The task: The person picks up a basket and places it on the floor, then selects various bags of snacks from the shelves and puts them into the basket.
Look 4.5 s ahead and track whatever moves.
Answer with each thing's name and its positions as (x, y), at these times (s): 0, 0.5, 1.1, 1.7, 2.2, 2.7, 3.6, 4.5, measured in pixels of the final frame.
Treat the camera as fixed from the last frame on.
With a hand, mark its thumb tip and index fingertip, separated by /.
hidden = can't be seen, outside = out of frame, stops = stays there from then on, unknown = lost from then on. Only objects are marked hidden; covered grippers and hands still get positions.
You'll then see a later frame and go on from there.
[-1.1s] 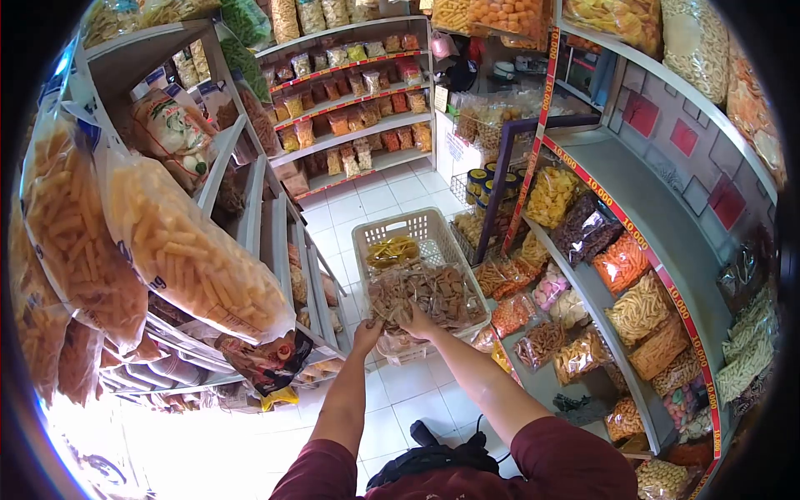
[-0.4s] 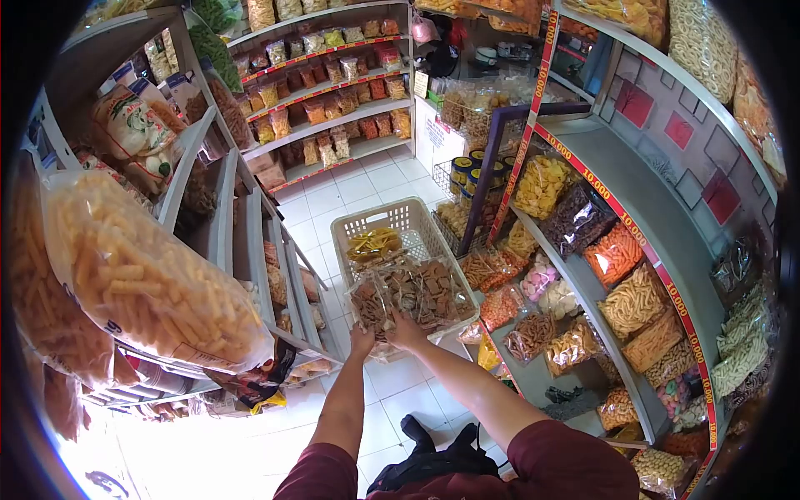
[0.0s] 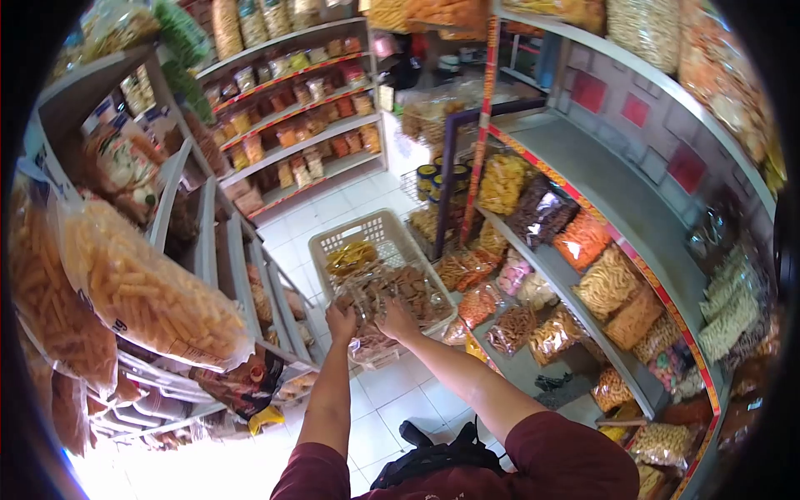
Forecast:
clear bags of dark brown snacks: (711, 232) (711, 232) (712, 228) (689, 225) (689, 225) (668, 186) (436, 210) (365, 252)
left hand: (352, 307)/(333, 297) (527, 201)/(518, 178) (681, 232)/(672, 212) (700, 220)/(694, 217) (703, 212)/(703, 218) (683, 191)/(676, 192) (425, 191)/(428, 192) (348, 248)/(353, 256)
right hand: (378, 319)/(389, 296) (590, 222)/(598, 214) (713, 246)/(725, 259) (721, 236)/(719, 250) (716, 231)/(721, 247) (706, 207)/(705, 210) (466, 216)/(478, 200) (380, 250)/(391, 246)

